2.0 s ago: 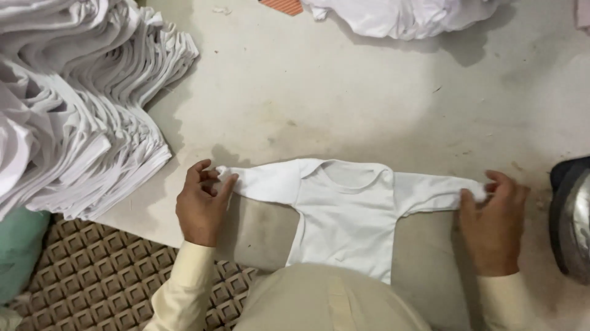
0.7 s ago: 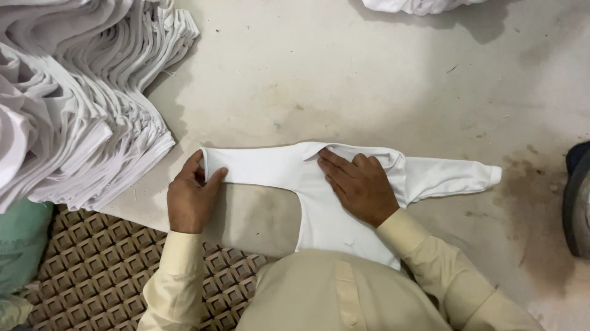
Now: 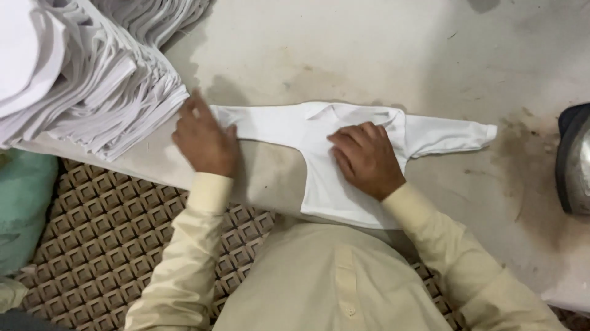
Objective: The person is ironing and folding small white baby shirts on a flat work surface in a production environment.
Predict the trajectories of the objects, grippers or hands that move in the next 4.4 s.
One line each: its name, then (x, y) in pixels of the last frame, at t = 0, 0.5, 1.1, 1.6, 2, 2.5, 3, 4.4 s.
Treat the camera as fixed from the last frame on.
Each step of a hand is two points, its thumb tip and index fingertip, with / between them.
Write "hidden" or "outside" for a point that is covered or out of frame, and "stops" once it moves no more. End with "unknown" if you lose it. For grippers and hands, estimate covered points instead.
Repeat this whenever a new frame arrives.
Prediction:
left hand: (240, 126)/(207, 97) (347, 163)/(330, 121) (384, 125)/(394, 117) (382, 115)/(394, 110) (375, 119)/(383, 117) (380, 127)/(377, 125) (388, 123)/(374, 118) (425, 154)/(410, 116)
right hand: (329, 155)/(327, 147) (312, 225)/(315, 215) (478, 135)/(497, 118) (475, 137)/(483, 125) (478, 139)/(482, 127) (484, 140)/(491, 126) (500, 141)/(504, 119) (465, 148)/(497, 127)

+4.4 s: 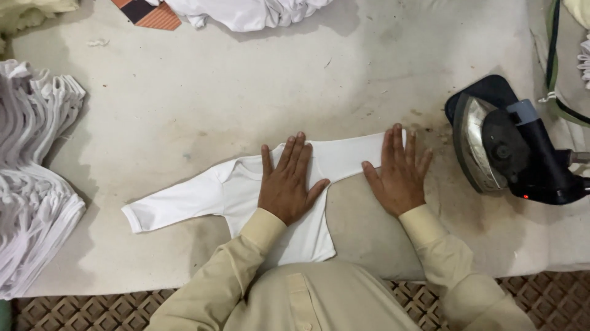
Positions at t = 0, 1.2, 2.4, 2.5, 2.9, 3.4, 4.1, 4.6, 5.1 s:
white long-sleeved baby shirt: (277, 204) (277, 204) (242, 217) (231, 224) (215, 248) stops
steam iron: (507, 149) (307, 161) (200, 188) (177, 200) (137, 224) (220, 255) (231, 246) (308, 226) (315, 245)
left hand: (330, 181)/(308, 146) (336, 252)/(334, 252) (131, 226)/(118, 213) (123, 230)/(109, 218) (67, 245)/(57, 241) (119, 229)/(69, 230) (115, 232)/(76, 224) (116, 229)/(79, 222) (121, 227)/(84, 225)
right hand: (364, 162)/(388, 133) (273, 141)/(280, 126) (176, 215)/(162, 193) (145, 226)/(133, 203) (91, 240)/(80, 217) (191, 264)/(184, 237) (198, 246)/(206, 226) (300, 198)/(318, 179) (300, 237)/(300, 213)

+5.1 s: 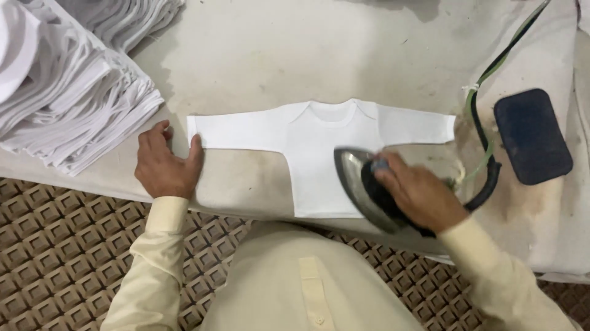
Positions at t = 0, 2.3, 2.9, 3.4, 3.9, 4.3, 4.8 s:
steam iron: (383, 188) (534, 136) stops
bundle of crumpled white shirts: hidden outside outside outside (318, 8) (303, 32) outside
left hand: (196, 136)/(166, 124) (137, 166)/(134, 163) (232, 156)/(229, 150) (230, 152)/(223, 150) (244, 138)/(234, 131) (305, 114)/(300, 109) (304, 120)/(303, 130)
right hand: (376, 175)/(373, 158) outside outside outside (341, 55)/(351, 42) (314, 3)/outside outside

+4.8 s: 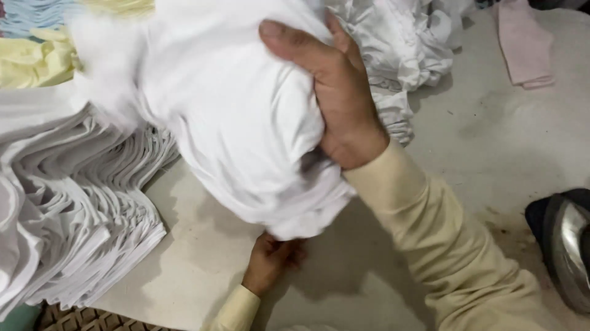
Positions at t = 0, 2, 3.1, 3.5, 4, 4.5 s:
bundle of crumpled white shirts: (244, 106) hidden (343, 134) stops
white long-sleeved baby shirt: hidden hidden hidden (353, 123) (283, 287) (285, 267)
left hand: (298, 237)/(299, 245) (343, 98)/(318, 106) outside/(218, 326) outside (247, 315)/(256, 297) (284, 325)/(274, 302)

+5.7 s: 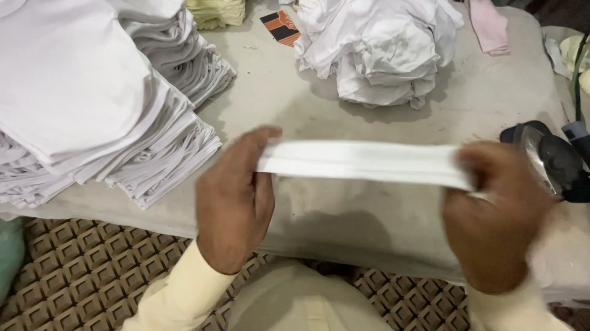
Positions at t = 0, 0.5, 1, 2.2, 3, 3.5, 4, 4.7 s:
white long-sleeved baby shirt: (360, 163) (372, 193) (374, 173) (364, 185) (360, 181) (364, 178) (364, 178) (365, 190)
left hand: (259, 180)/(269, 159) (310, 153)/(329, 146) (339, 210)/(343, 203) (277, 156)/(271, 159) (270, 171)/(250, 161) (309, 164)/(298, 138) (369, 220)/(360, 183) (374, 150)/(373, 146)
right hand: (430, 176)/(428, 165) (462, 164)/(442, 165) (433, 216)/(423, 206) (347, 146)/(338, 141) (347, 154)/(342, 147) (338, 216)/(338, 203) (370, 234)/(368, 220) (465, 153)/(478, 142)

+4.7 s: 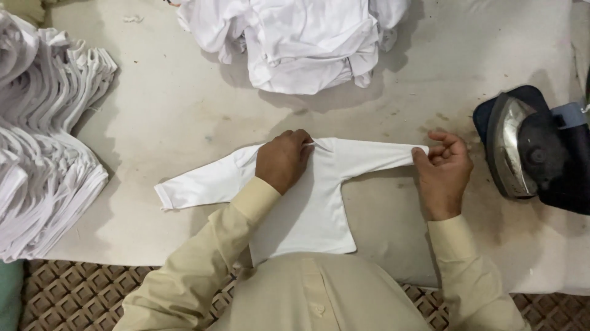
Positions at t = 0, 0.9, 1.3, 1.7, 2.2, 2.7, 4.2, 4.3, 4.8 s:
steam iron: (537, 152) (537, 152) (537, 152) (537, 152) (481, 153) (325, 156) (172, 200) (174, 201) (274, 193)
left hand: (307, 151)/(307, 144) (305, 141)/(305, 135) (349, 171)/(334, 135) (350, 175)/(334, 135) (348, 174)/(332, 133) (356, 245)/(353, 244) (109, 215)/(103, 208) (115, 213)/(103, 208) (154, 203)/(125, 198)
right hand: (415, 150)/(433, 135) (409, 150)/(406, 139) (383, 162)/(392, 136) (393, 157)/(413, 127) (479, 158)/(490, 133) (300, 139)/(318, 125) (127, 211)/(140, 190) (131, 209)/(146, 189) (241, 165)/(270, 156)

